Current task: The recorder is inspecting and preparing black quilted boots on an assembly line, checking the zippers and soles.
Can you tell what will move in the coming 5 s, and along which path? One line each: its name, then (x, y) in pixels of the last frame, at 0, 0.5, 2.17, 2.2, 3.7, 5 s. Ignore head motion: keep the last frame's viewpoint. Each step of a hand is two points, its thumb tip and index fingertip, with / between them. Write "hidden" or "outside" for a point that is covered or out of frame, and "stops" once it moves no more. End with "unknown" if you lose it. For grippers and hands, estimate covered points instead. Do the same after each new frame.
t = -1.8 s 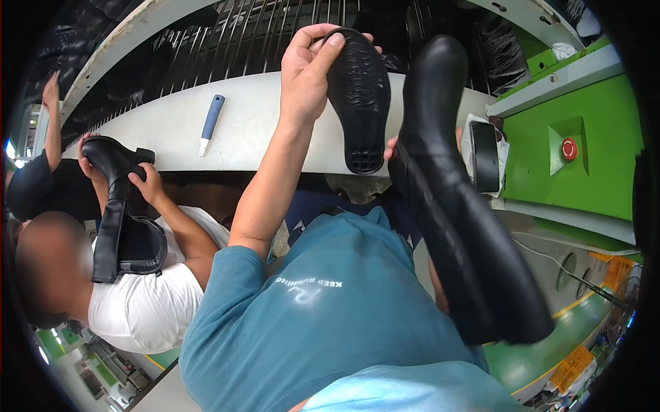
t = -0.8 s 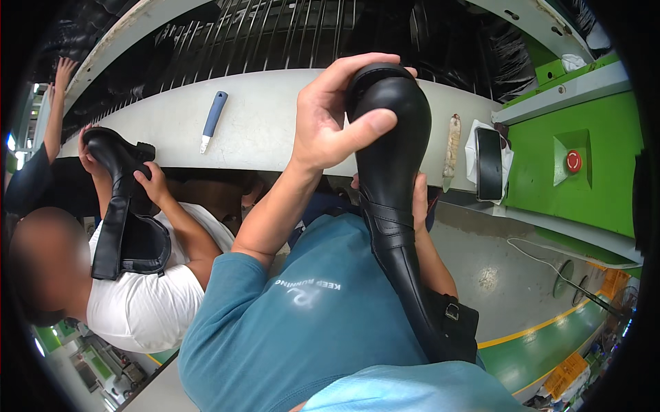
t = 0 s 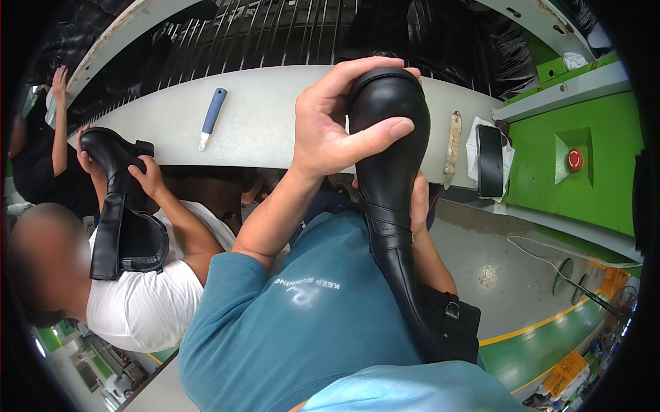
black rubber sole: (382, 74) (364, 82) (382, 85) (382, 84) (381, 105) (361, 103)
left hand: (410, 129)/(398, 63) (333, 51)/(385, 50) (408, 137)/(398, 74) (408, 138)/(398, 75) (419, 164)/(405, 94) (348, 153)/(315, 89)
right hand: (430, 175)/(378, 153) (432, 178)/(383, 154) (423, 181)/(379, 162) (423, 181)/(379, 162) (441, 188)/(395, 156) (396, 186)/(420, 160)

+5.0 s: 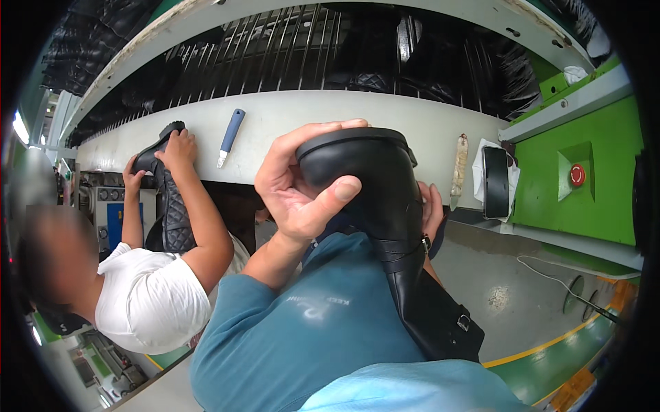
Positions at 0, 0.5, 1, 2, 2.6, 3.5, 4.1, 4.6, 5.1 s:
black quilted boot: (400, 242) (418, 242) (421, 242) (430, 157) (390, 141) (383, 160) (384, 159) (396, 131) (367, 131)
black rubber sole: (366, 134) (364, 164) (364, 168) hidden (389, 196) (372, 205) (388, 194) (413, 195) (472, 137)
left hand: (354, 180)/(324, 121) (342, 219)/(341, 160) (335, 218)/(336, 167) (312, 234)/(325, 161) (360, 215)/(344, 180) (358, 212)/(353, 180) (373, 202)/(357, 181) (368, 209)/(356, 180) (394, 161)/(392, 96)
right hand: (403, 208)/(426, 183) (453, 199)/(453, 182) (449, 200)/(447, 177) (462, 182)/(457, 151) (435, 151)/(444, 141) (375, 210)/(380, 189) (391, 196)/(407, 175) (420, 133)/(428, 108) (530, 120)/(504, 65)

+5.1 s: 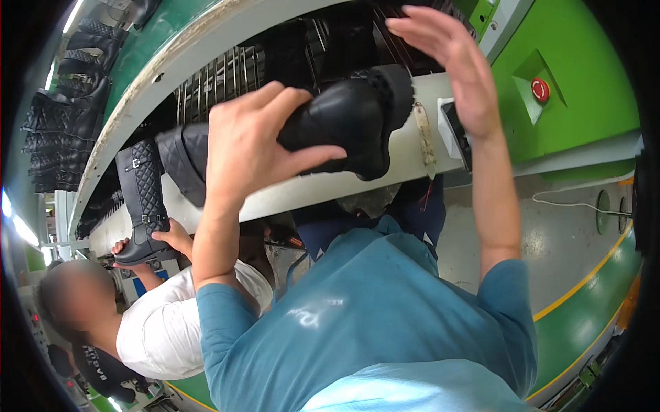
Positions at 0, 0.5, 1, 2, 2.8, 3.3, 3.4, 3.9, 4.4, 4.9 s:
black quilted boot: (299, 134) (311, 154) (309, 161) (330, 168) (321, 188) (296, 160) (297, 161) (300, 143) (297, 116) (332, 178)
black rubber sole: (397, 98) (385, 117) (384, 124) (405, 128) (387, 165) (371, 114) (372, 116) (371, 100) (360, 85) (399, 141)
left hand: (335, 150)/(307, 97) (349, 178)/(307, 134) (350, 183)/(305, 142) (350, 196)/(318, 149) (346, 212)/(310, 166) (340, 174)/(298, 137) (341, 175)/(299, 137) (340, 150)/(302, 121) (334, 125)/(294, 100) (351, 194)/(318, 157)
right hand: (434, 53)/(396, 18) (401, 95)/(352, 79) (398, 110)/(355, 91) (440, 121)/(388, 102) (410, 187)/(373, 145) (382, 106)/(352, 90) (381, 107)/(351, 91) (378, 82)/(350, 74) (372, 57)/(342, 56) (399, 153)/(385, 113)

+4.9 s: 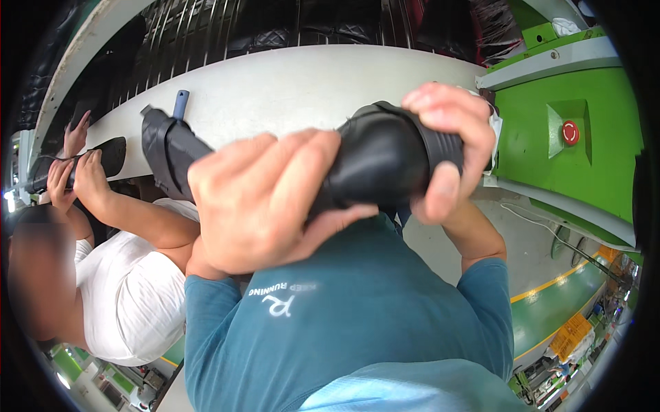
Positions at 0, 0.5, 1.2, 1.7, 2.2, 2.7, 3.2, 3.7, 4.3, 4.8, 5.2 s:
black quilted boot: (335, 170) (357, 194) (356, 206) (301, 140) (310, 127) (322, 151) (324, 156) (323, 157) (324, 151) (321, 129) (323, 102)
black rubber sole: (438, 149) (439, 189) (439, 195) (393, 153) (338, 177) (337, 191) (330, 188) (328, 187) (337, 180) (339, 164) (358, 151)
left hand: (350, 189)/(321, 135) (360, 218)/(333, 164) (355, 221)/(336, 180) (304, 171)/(317, 139) (307, 167)/(261, 125) (335, 199)/(263, 127) (327, 196)/(279, 115) (323, 188)/(274, 118) (335, 189)/(275, 111) (326, 172)/(278, 91) (327, 158)/(304, 80)
right hand: (435, 167)/(432, 106) (448, 237)/(440, 169) (450, 232)/(442, 177) (341, 234)/(357, 201) (374, 162)/(371, 142) (353, 183)/(364, 125) (352, 183)/(362, 111) (345, 181)/(357, 114) (360, 180)/(359, 109) (361, 135)/(373, 103) (399, 93)/(397, 98)

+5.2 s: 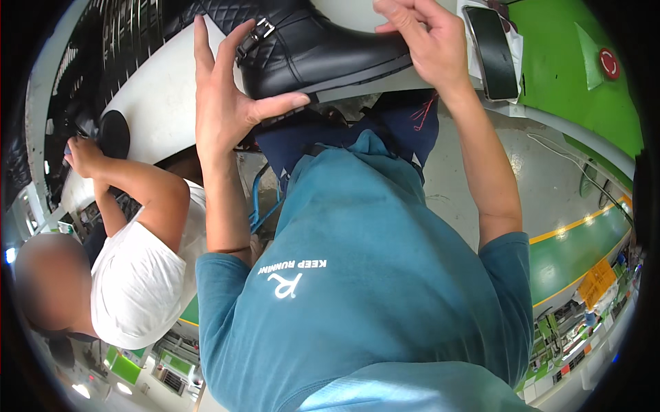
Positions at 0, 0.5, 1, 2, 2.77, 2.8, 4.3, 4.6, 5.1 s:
black quilted boot: (289, 36) (276, 25) (266, 21) (321, 46) (318, 65) (316, 65) outside outside outside
black rubber sole: (345, 82) (379, 65) (368, 60) (300, 91) (297, 110) (296, 112) hidden hidden (306, 83)
left hand: (310, 99)/(257, 18) (393, 83)/(366, 34) (379, 66)/(365, 34) (260, 94)/(212, 60) (302, 116)/(231, 82) (301, 115)/(228, 82) (231, 34)/(130, 37) unknown
right hand: (383, 6)/(383, 14) outside outside/(382, 11) outside (323, 102)/(418, 13) (322, 102)/(411, 13) (243, 74)/(283, 50) (322, 42)/(334, 55) (360, 71)/(366, 71)

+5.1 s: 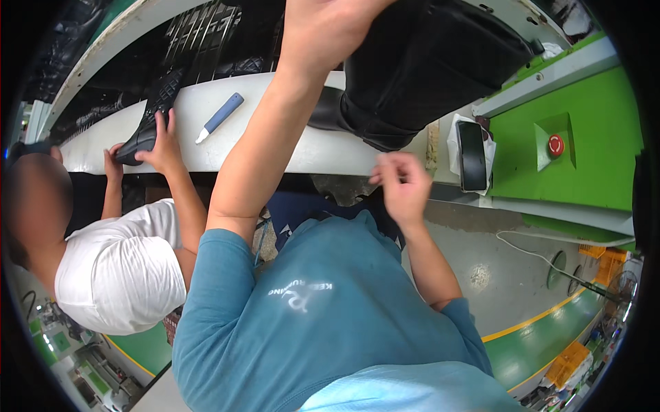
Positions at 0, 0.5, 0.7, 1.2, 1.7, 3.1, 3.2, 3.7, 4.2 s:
black quilted boot: (412, 72) (402, 71) (407, 68) (403, 76) (397, 73) hidden hidden outside hidden
black rubber sole: (376, 142) (376, 144) (379, 147) (377, 147) (364, 157) hidden hidden hidden hidden
left hand: outside (349, 119)/(330, 103) (378, 119)/(359, 110) (369, 126)/(357, 130) (379, 178)/(345, 125) unknown
right hand: (380, 155)/(384, 156) (420, 124)/(424, 83) (408, 113)/(406, 83) (405, 112)/(401, 93) (394, 137)/(378, 124) (375, 140)/(373, 133) (372, 141)/(371, 134) stops

